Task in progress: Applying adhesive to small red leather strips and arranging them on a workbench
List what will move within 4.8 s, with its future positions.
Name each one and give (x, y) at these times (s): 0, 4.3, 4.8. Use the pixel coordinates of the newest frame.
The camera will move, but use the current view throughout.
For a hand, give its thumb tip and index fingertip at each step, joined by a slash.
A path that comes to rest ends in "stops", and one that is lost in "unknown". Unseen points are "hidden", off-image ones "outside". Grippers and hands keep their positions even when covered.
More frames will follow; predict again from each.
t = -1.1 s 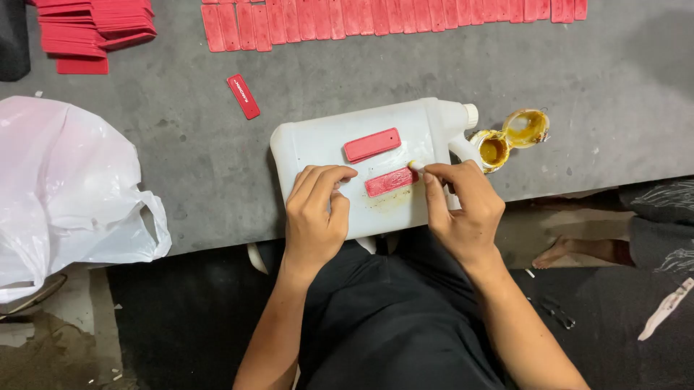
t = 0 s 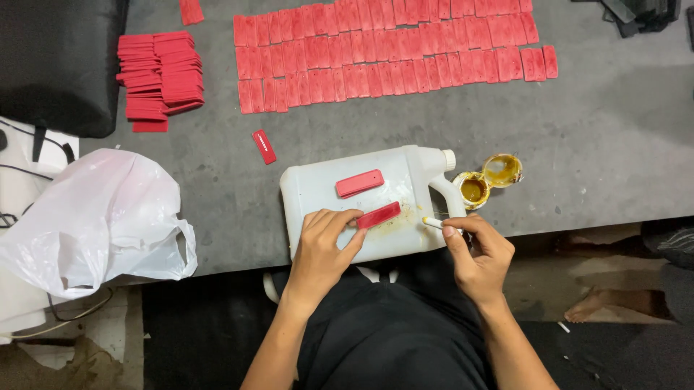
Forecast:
red leather strip: (378, 216) outside (247, 6)
left hand: (366, 229)/(363, 215) outside outside

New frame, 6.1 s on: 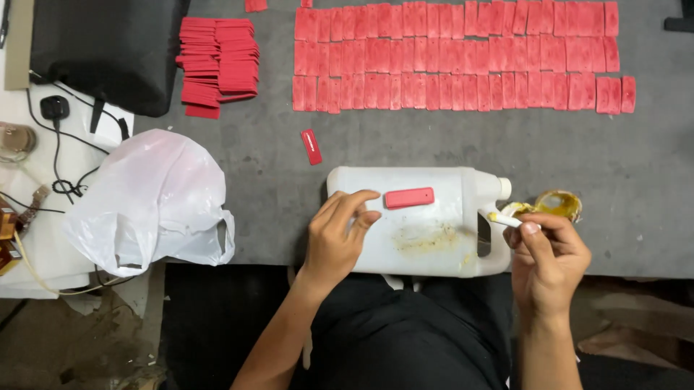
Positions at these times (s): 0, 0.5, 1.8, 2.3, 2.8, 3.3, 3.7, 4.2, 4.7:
white glue applicator stick: (506, 220) (530, 258) (528, 252) outside (463, 238) (433, 243) (439, 239) (418, 240) (419, 240)
red leather strip: (409, 197) (407, 199) (441, 235) (439, 236) stops
left hand: (376, 209)/(374, 196) (401, 215)/(398, 200) (430, 243)/(426, 231) (421, 244)/(420, 235) (423, 244)/(417, 233) (415, 244)/(417, 232) (401, 241)/(412, 219) (389, 239)/(405, 215) (388, 240)/(405, 215)
right hand: (528, 224)/(526, 221) (550, 264)/(548, 261) (543, 245)/(541, 245) outside (465, 243)/(462, 241) (444, 247)/(442, 245) (441, 245)/(438, 244) (428, 244)/(425, 244) (430, 243)/(427, 243)

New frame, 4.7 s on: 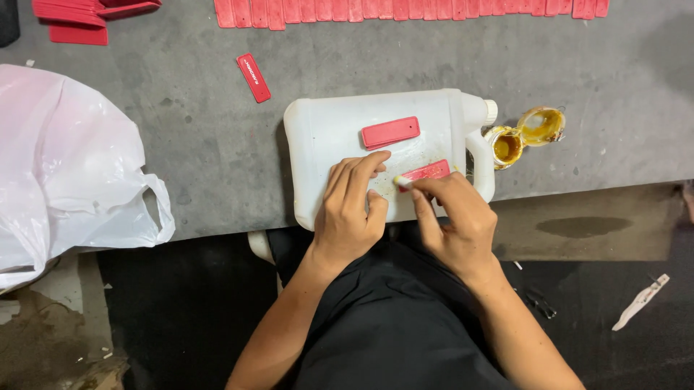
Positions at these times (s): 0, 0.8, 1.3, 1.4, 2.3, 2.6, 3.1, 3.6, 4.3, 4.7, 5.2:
white glue applicator stick: (404, 182) (409, 190) (410, 188) (421, 186) (448, 181) (446, 180) (442, 171) (444, 163) (457, 171) (454, 173) (445, 172)
left hand: (367, 188)/(387, 154) (365, 187)/(386, 153) (366, 186)/(387, 152) (370, 185)/(391, 154) (403, 192)/(411, 173) (403, 189)/(410, 172) (404, 188)/(410, 172) stops
right hand: (418, 184)/(415, 184) (423, 194)/(417, 196) (424, 193)/(419, 194) (432, 191)/(427, 193) (451, 189)/(446, 188) (454, 185)/(449, 185) (449, 175)/(445, 177) (450, 169)/(448, 169) (465, 173)/(462, 177) (463, 175)/(460, 178) (461, 171)/(458, 173)

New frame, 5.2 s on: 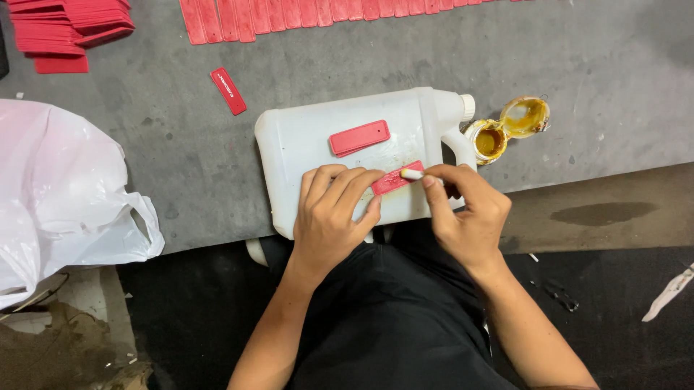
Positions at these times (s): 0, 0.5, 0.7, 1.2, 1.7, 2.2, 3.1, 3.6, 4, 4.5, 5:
white glue applicator stick: (413, 174) (427, 173) (426, 164) (429, 171) (440, 174) (471, 185) (481, 160) (465, 113) outside outside outside
red leather strip: (397, 178) (395, 179) (397, 179) (396, 179) (398, 178) (399, 177) (394, 162) outside outside outside outside
left hand: (379, 192)/(381, 175) (377, 193)/(380, 176) (377, 192)/(380, 176) (378, 193)/(381, 175) (383, 190)/(385, 174) (388, 189)/(387, 174) (377, 164)/(372, 143) outside outside outside outside
right hand: (429, 172)/(426, 174) (439, 174)/(435, 177) (439, 171)/(433, 172) (438, 175)/(433, 178) (445, 182)/(438, 184) (486, 184)/(482, 184) (499, 160)/(499, 155) (487, 112)/(486, 109) outside outside outside

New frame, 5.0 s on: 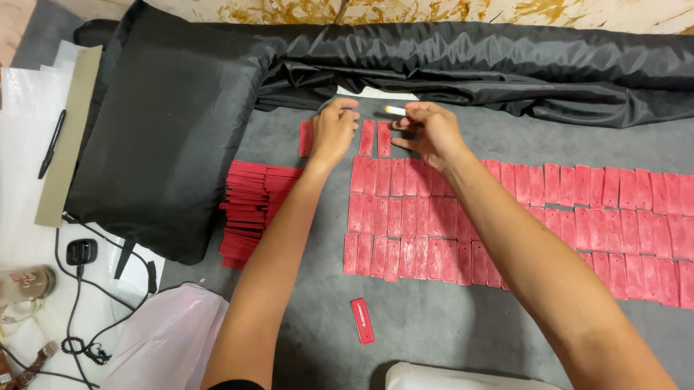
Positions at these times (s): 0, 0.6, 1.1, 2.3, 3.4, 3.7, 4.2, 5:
white glue applicator stick: (396, 110) (390, 110) (388, 113) (439, 152) outside outside outside outside
left hand: (348, 115)/(357, 107) (356, 102)/(365, 100) (356, 98)/(363, 99) (352, 165)/(357, 174) outside outside outside outside
right hand: (409, 110)/(406, 106) (402, 110)/(399, 106) (399, 113)/(397, 109) (457, 154)/(451, 149) outside outside outside outside

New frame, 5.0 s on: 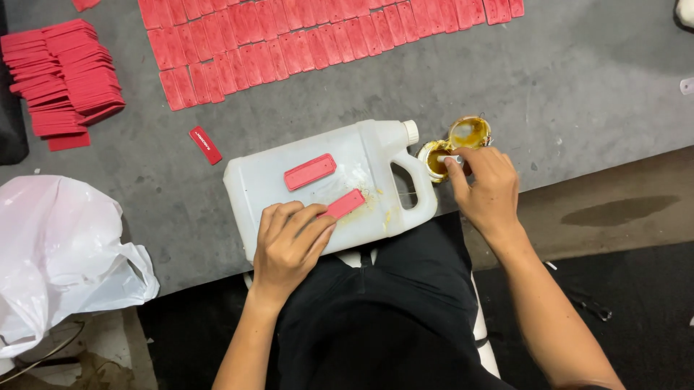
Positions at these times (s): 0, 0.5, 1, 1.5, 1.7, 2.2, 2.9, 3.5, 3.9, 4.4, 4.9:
white glue applicator stick: (448, 159) (449, 159) (511, 146) (661, 126) (632, 147) (347, 207) (345, 199) (330, 205) (312, 215) stops
red leather strip: (344, 205) (345, 204) (344, 203) (343, 206) (341, 207) (338, 204) (330, 204) stops
left hand: (333, 223)/(333, 219) (332, 223)/(332, 218) (328, 219)/(329, 215) (317, 216)/(321, 212) (317, 218)/(318, 212) (321, 221)/(315, 212) (304, 217)/(307, 208) (281, 210)/(296, 202) (275, 209)/(292, 201) stops
right hand: (446, 159)/(454, 154) (466, 148)/(465, 163) (532, 141)/(515, 143) (687, 164)/(673, 167) (646, 179)/(636, 183) (356, 204)/(356, 199) (350, 204)/(347, 204) (335, 211)/(332, 209) (325, 214)/(320, 216) stops

